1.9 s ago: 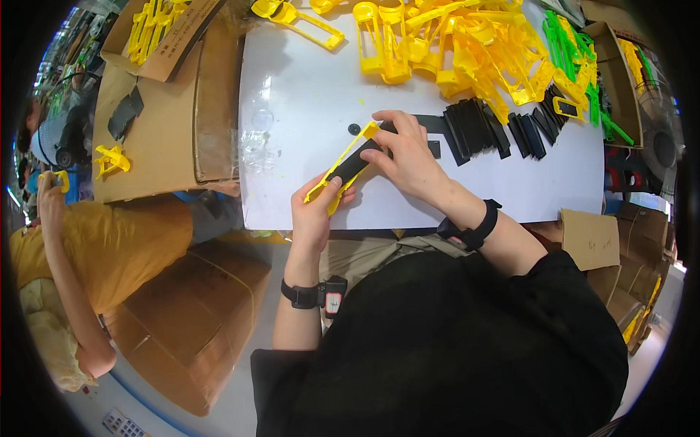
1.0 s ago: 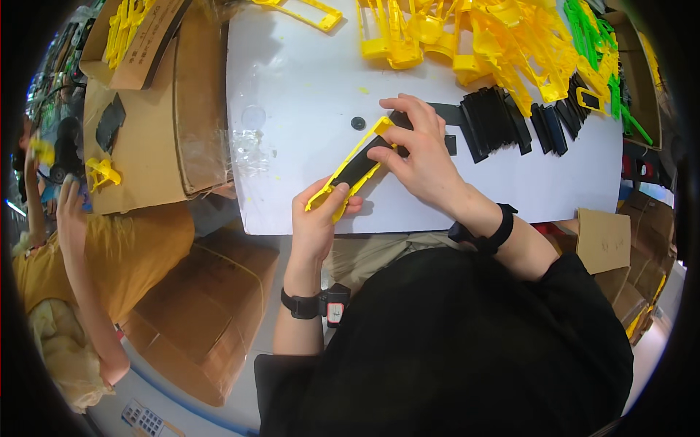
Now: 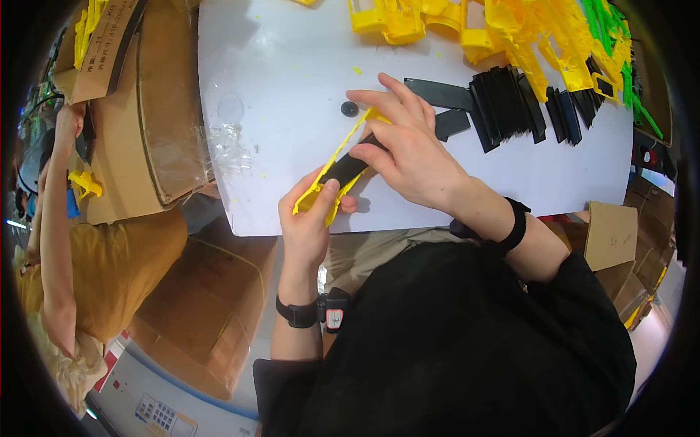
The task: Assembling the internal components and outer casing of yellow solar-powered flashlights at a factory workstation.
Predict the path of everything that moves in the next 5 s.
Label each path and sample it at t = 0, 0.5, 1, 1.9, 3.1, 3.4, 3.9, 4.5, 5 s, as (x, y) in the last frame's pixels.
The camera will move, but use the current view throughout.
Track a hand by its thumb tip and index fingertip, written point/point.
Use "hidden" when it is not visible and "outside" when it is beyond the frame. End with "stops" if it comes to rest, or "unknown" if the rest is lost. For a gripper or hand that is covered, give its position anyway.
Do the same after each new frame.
yellow flashlight casing: (340, 164) (351, 175) (356, 179) (354, 179) (382, 249) (403, 251) (413, 271) (414, 221) (395, 196)
black solar panel: (352, 164) (359, 173) (361, 177) (361, 177) (386, 248) (408, 252) (424, 266) (426, 226) (411, 198)
left hand: (334, 181)/(336, 165) (333, 191)/(339, 181) (344, 190)/(347, 172) (348, 191)/(352, 171) (347, 259)/(336, 239) (388, 265)/(371, 240) (379, 284)/(368, 261) (403, 244)/(402, 220) (392, 220)/(399, 201)
right hand: (362, 153)/(380, 148) (377, 153)/(395, 116) (384, 158)/(370, 144) (380, 163)/(374, 163) (420, 237)/(400, 226) (438, 245)/(423, 231) (459, 255)/(504, 219) (456, 218)/(471, 201) (429, 190)/(441, 158)

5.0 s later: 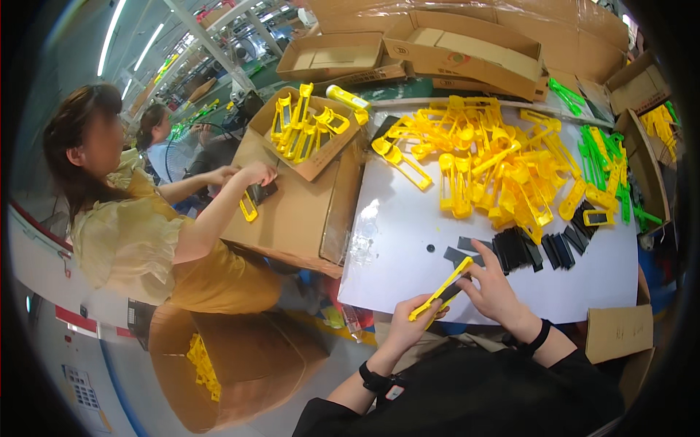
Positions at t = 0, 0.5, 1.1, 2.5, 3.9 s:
yellow flashlight casing: (442, 290) (446, 301) (437, 304) (435, 301) (366, 171)
black solar panel: (450, 292) (453, 302) (444, 306) (441, 301) (371, 170)
left hand: (438, 302)/(444, 297) (439, 311)/(443, 309) (432, 310)/(439, 300) (426, 307)/(434, 297) (386, 386)/(400, 355)
right hand: (459, 286)/(467, 270) (467, 296)/(452, 286) (455, 297)/(447, 295) (457, 294)/(454, 290) (394, 165)/(392, 159)

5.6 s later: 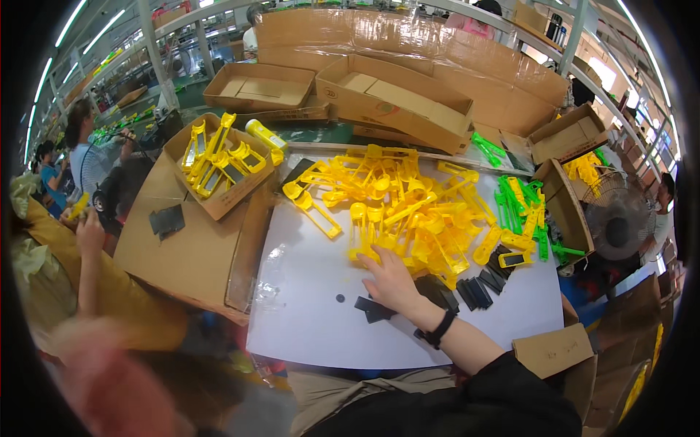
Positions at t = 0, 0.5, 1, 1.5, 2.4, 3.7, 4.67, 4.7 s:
yellow flashlight casing: (359, 233) (370, 239) (330, 328) (333, 326) (357, 328) (356, 335) (358, 331) (358, 329)
black solar panel: (380, 314) (380, 314) (380, 314) (373, 306) (366, 333) (362, 337) (365, 330) (364, 328)
right hand: (370, 278)/(368, 260) (391, 253)/(383, 246) (392, 310)/(398, 295) (388, 312)/(389, 304) (387, 333)/(397, 321) (371, 338)/(378, 332) (372, 329)/(378, 320) (371, 329)/(377, 320)

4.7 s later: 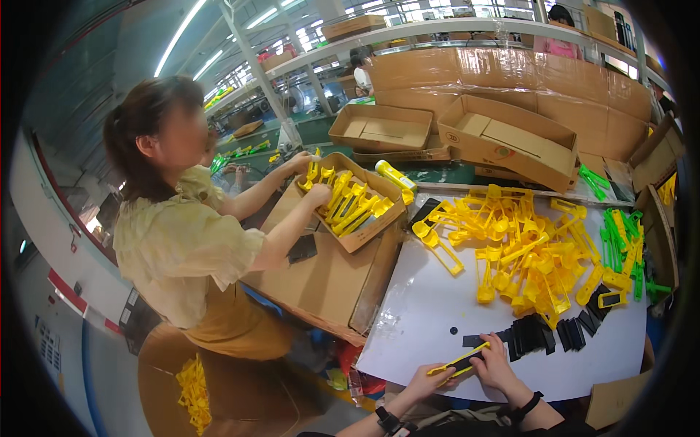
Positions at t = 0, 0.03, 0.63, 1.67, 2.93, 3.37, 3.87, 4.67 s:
yellow flashlight casing: (458, 363) (459, 361) (461, 365) (456, 370) (459, 370) (465, 382) (464, 398) (448, 408)
black solar panel: (465, 363) (465, 361) (464, 367) (460, 372) (469, 366) (476, 372) (475, 389) (463, 400)
left hand: (453, 369)/(456, 369) (452, 369)/(455, 369) (451, 374)/(453, 374) (447, 379)/(455, 370) (446, 371)/(451, 362) (437, 389)/(440, 386) (428, 409)/(432, 411) (415, 425)/(426, 423)
right hand: (471, 363)/(479, 354) (471, 363)/(478, 355) (474, 364)/(484, 347) (475, 366)/(469, 362) (497, 360)/(481, 345) (494, 372)/(500, 360) (489, 399)/(503, 381) (487, 397)/(502, 386)

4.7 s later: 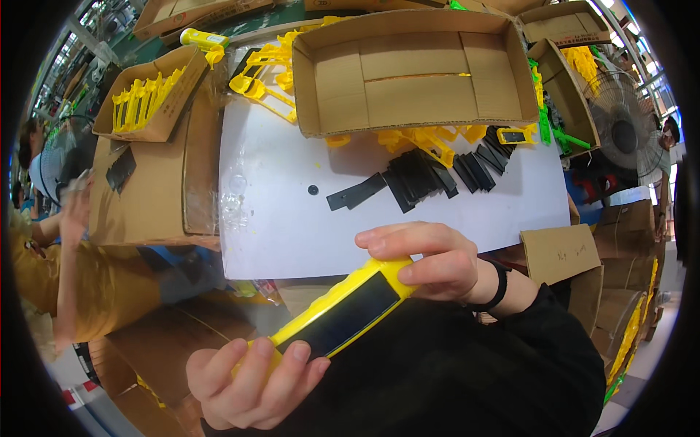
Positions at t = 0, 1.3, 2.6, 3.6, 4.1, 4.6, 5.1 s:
yellow flashlight casing: (334, 318) (338, 220) hidden (327, 22) stops
black solar panel: (339, 317) hidden hidden (332, 20) stops
shallow cardboard tray: (415, 74) (415, 74) (396, 36) (376, 35) stops
yellow flashlight casing: hidden hidden hidden (406, 126) (314, 229) (305, 227) (344, 236)
black solar panel: (365, 190) (365, 190) (365, 190) (365, 190) (365, 190) (332, 229) (338, 239)
left hand: (302, 353)/(312, 350) (291, 250)/(291, 234) (315, 255)/(325, 257) (312, 253)/(315, 254) (302, 246)/(300, 236) (299, 245)/(295, 231) (338, 245)/(336, 234)
right hand: (388, 285)/(404, 269) (376, 238)/(360, 229) (448, 59)/(452, 52) (418, 163)/(418, 152) (366, 213)/(361, 198) (355, 220)/(357, 211) (365, 227)/(365, 220)

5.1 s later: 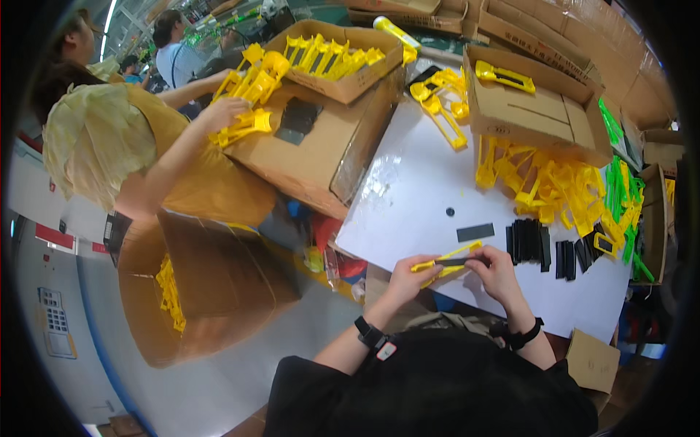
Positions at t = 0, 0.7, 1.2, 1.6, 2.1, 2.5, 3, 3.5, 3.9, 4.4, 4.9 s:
right hand: (468, 263)/(471, 257) (466, 262)/(474, 256) (462, 259)/(470, 255) (464, 260)/(472, 255) (467, 260)/(474, 257) (469, 260)/(475, 254) (462, 262)/(471, 259) (465, 257)/(472, 255) (459, 254)/(466, 253) (466, 257)/(482, 244) (462, 266)/(457, 262)

